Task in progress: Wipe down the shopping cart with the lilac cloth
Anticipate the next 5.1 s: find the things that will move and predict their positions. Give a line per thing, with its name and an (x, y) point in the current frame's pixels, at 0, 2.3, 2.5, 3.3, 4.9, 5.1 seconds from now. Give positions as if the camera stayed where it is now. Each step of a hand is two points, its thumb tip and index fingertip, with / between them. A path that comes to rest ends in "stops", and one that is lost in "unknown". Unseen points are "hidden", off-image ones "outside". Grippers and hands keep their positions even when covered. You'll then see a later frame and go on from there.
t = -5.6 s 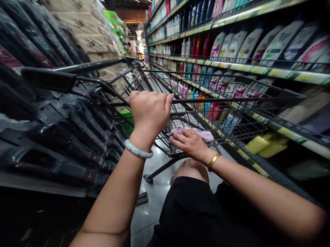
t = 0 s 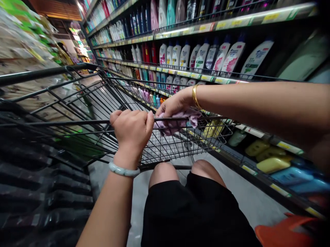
black wire shopping cart: (126, 127) (153, 113) (156, 112) (159, 111) (151, 111) (149, 110)
lilac cloth: (178, 120) (205, 128) (200, 128) (199, 124) (167, 123) (169, 123)
left hand: (151, 113)/(147, 127) (172, 110)/(169, 119) (171, 110)/(169, 118) (179, 117)/(173, 128) (152, 116)/(148, 119) (162, 116)/(158, 112)
right hand: (160, 129)/(162, 128) (195, 135)/(191, 134) (185, 134)/(182, 132) (186, 127)/(184, 127) (162, 122)/(164, 125) unknown

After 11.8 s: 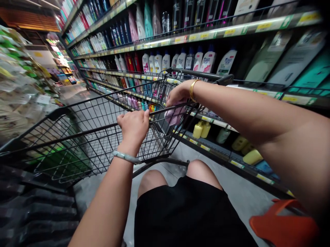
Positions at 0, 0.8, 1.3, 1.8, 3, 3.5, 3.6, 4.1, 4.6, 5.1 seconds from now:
black wire shopping cart: (119, 130) (133, 122) (136, 119) (145, 111) hidden hidden hidden (160, 122) (156, 119) (159, 118)
lilac cloth: (175, 112) (168, 132) (171, 125) (171, 122) (182, 118) (181, 120) (181, 119) (175, 125) (170, 124) (167, 117)
left hand: (147, 111)/(146, 122) (145, 111)/(142, 121) (148, 110)/(145, 119) (155, 107)/(151, 116) unknown
right hand: (165, 106)/(174, 106) (170, 137)/(168, 132) (169, 129)/(169, 124) (170, 126)/(171, 121) (178, 123)/(179, 119) (178, 124)/(179, 118) (179, 123)/(178, 117) (171, 128)/(173, 123) (164, 128)/(166, 123) (163, 123)/(166, 117)

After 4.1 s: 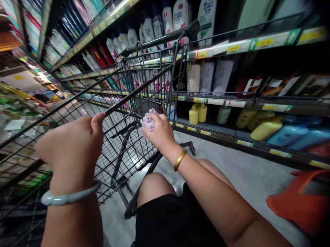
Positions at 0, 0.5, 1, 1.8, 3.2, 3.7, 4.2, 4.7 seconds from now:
black wire shopping cart: (119, 123) (114, 121) (118, 118) (108, 129) (99, 137) (90, 137) (85, 135) (82, 136)
lilac cloth: (150, 121) (142, 121) (135, 113) (132, 131) (125, 132) (115, 135) (118, 130) (113, 131)
left hand: (99, 114)/(91, 131) (104, 105)/(98, 124) (114, 99)/(104, 115) (104, 118)/(101, 126) (109, 112)/(113, 123) (105, 110)/(108, 123) (107, 107)/(109, 120) (97, 115)/(97, 125)
right hand: (144, 127)/(147, 119) (135, 129)/(136, 121) (130, 122)/(134, 113) (129, 133)/(134, 124) (123, 138)/(126, 127) (114, 142)/(117, 131) (115, 134)/(118, 125) (110, 134)/(111, 128)

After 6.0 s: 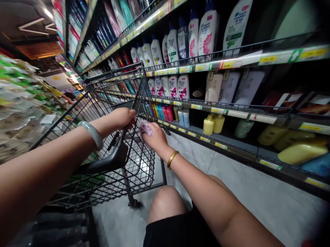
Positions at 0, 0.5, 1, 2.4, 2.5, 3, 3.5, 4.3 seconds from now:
black wire shopping cart: (113, 134) (116, 133) (118, 132) (124, 132) (125, 133) (127, 131) (128, 128) (138, 124)
lilac cloth: (145, 129) (157, 130) (161, 129) (175, 127) (176, 126) (177, 123) (179, 127) (179, 113)
right hand: (143, 132)/(143, 128) (153, 132)/(154, 131) (158, 130)/(159, 130) unknown

